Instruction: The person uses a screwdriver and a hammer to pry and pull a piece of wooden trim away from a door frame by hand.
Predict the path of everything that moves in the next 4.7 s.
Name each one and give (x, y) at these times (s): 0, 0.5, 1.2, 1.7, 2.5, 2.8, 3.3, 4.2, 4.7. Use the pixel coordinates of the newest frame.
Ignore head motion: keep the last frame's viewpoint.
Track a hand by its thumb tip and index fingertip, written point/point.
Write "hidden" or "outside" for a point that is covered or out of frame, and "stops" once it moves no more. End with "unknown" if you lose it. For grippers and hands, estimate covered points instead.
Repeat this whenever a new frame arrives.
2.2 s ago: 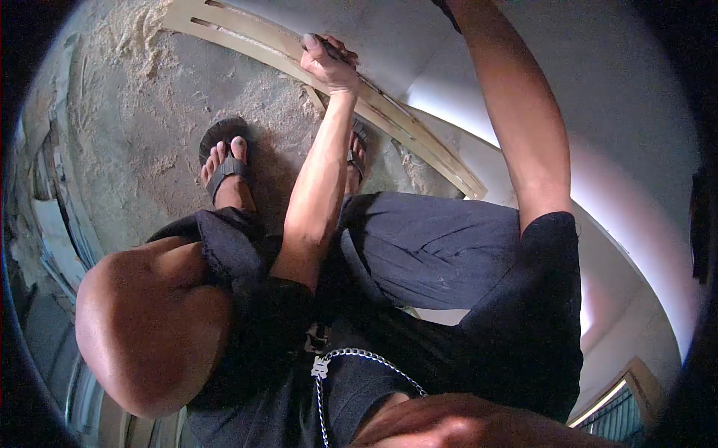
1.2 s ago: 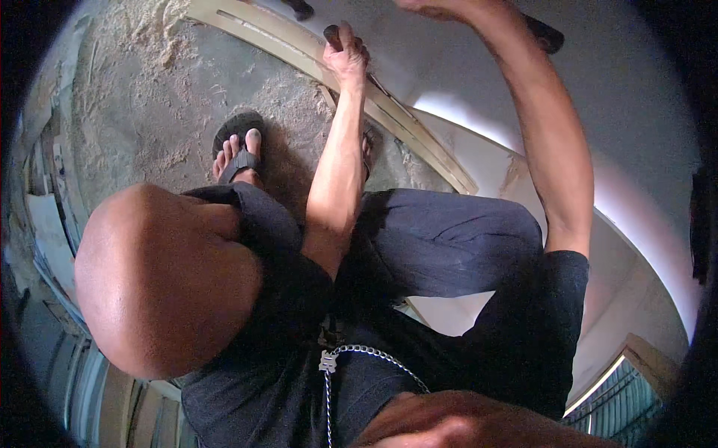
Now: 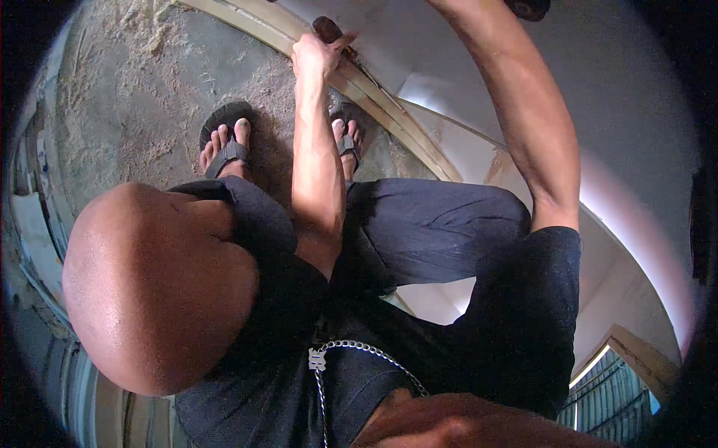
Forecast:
claw hammer with yellow and black handle: hidden hidden (279, 11) (263, 14) (279, 12) (331, 2) hidden hidden hidden
left hand: (352, 39)/(325, 48) (351, 42)/(326, 48) (353, 42)/(328, 51) (351, 44)/(331, 53) (356, 45)/(334, 51) (356, 44)/(332, 51) (353, 48)/(331, 55) (353, 47)/(334, 55) (354, 51)/(341, 62)

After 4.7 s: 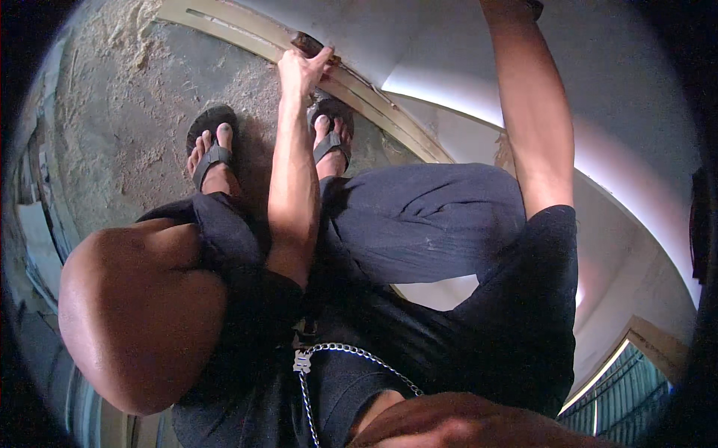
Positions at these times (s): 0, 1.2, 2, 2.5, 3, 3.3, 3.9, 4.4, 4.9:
screwdriver with dark brown handle: (334, 60) (346, 67) (356, 67) (353, 69) (355, 68) (353, 71) (359, 71) stops
claw hammer with yellow and black handle: hidden hidden hidden outside (333, 10) outside (300, 12) (257, 9) hidden
left hand: (330, 48)/(321, 62) (348, 54)/(337, 68) (352, 58)/(342, 72) (352, 60)/(337, 67) (353, 60)/(341, 68) (355, 61)/(343, 71) stops
right hand: outside outside outside outside outside outside (341, 7)/(300, 7) outside outside

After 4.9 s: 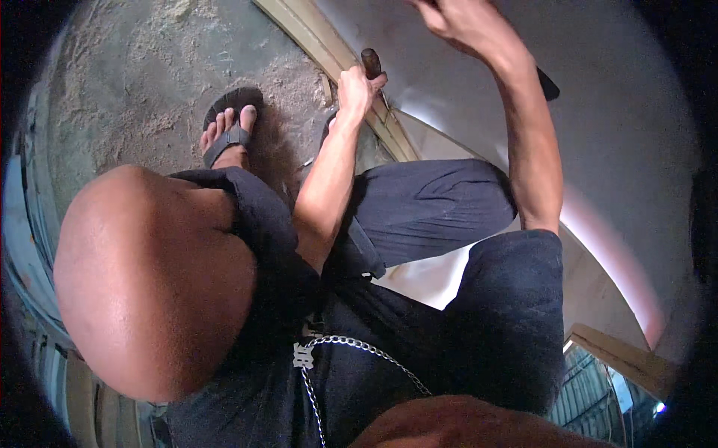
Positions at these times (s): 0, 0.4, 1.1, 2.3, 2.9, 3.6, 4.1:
claw hammer with yellow and black handle: hidden hidden (358, 10) (385, 12) (382, 18) hidden hidden
right hand: (417, 5)/outside (426, 16)/outside (424, 18)/(399, 1) (454, 27)/(423, 3) (414, 35)/(385, 7) (493, 23)/(484, 1) (489, 30)/(477, 7)

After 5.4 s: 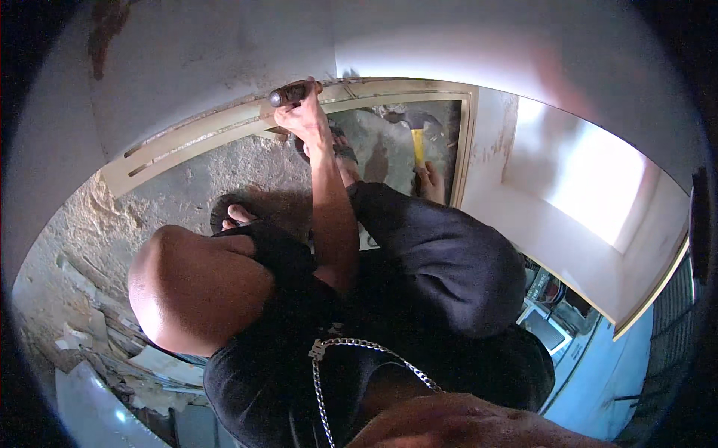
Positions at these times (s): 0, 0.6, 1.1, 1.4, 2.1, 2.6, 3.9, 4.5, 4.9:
screwdriver with dark brown handle: (307, 90) (332, 94) (318, 94) (303, 90) (294, 90) (242, 104) (273, 102) (302, 92) (294, 92)
claw hammer with yellow and black handle: (418, 146) (408, 165) (408, 165) (408, 165) (408, 165) (408, 165) (408, 165) (412, 166) (432, 168)
left hand: (309, 78)/(308, 83) (337, 82)/(331, 84) (320, 83)/(315, 83) (296, 77)/(288, 82) (265, 80)/(268, 84) (182, 116)/(207, 120) (205, 115)/(232, 107) (243, 104)/(269, 93) (235, 99)/(256, 92)
right hand: (420, 164)/(416, 173) (402, 182)/(403, 189) (366, 100)/(375, 92) (346, 95)/(352, 86) (340, 83)/(352, 68) (397, 85)/(399, 87) (379, 146)/(387, 151) (411, 167)/(416, 167) (426, 176)/(429, 169)

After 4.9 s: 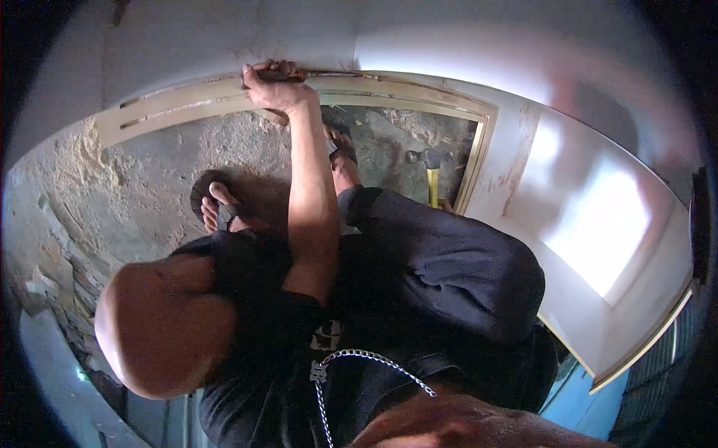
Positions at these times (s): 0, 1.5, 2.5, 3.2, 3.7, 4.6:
screwdriver with dark brown handle: (303, 75) (300, 62) (310, 55) (317, 61) (318, 58) (274, 29)
claw hammer with yellow and black handle: (433, 183) hidden (169, 77) (174, 86) (130, 106) hidden
left hand: (240, 71)/(264, 68) (269, 41)/(288, 44) (291, 36)/(300, 43) (299, 37)/(309, 42) (311, 32)/(316, 38) (280, 13)/(278, 22)
right hand: (425, 193)/(430, 186) (170, 7)/outside (224, 13)/(214, 19) (241, 17)/(228, 21) (200, 31)/(188, 17) (531, 158)/(550, 90)

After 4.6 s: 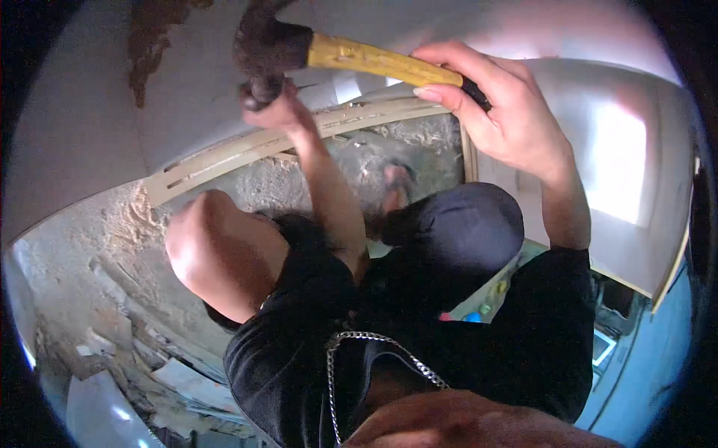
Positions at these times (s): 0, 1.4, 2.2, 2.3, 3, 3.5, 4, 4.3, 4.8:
screwdriver with dark brown handle: (271, 92) (409, 107) (409, 114) (408, 113) (410, 75) (401, 77) (401, 78) (401, 78) (394, 76)
claw hammer with yellow and black handle: (365, 60) (465, 125) (459, 125) (459, 124) (452, 124) stops
left hand: (272, 80)/(272, 87) (433, 109)/(430, 103) (441, 119)/(429, 116) (441, 119)/(427, 115) (425, 79)/(415, 75) (406, 60)/(395, 69) (410, 63)/(396, 71) (409, 61)/(395, 71) (394, 45)/(389, 64)
right hand: (427, 100)/(419, 63) (467, 133)/(463, 134) (461, 133)/(457, 136) (461, 132)/(457, 135) (455, 132)/(451, 135) stops

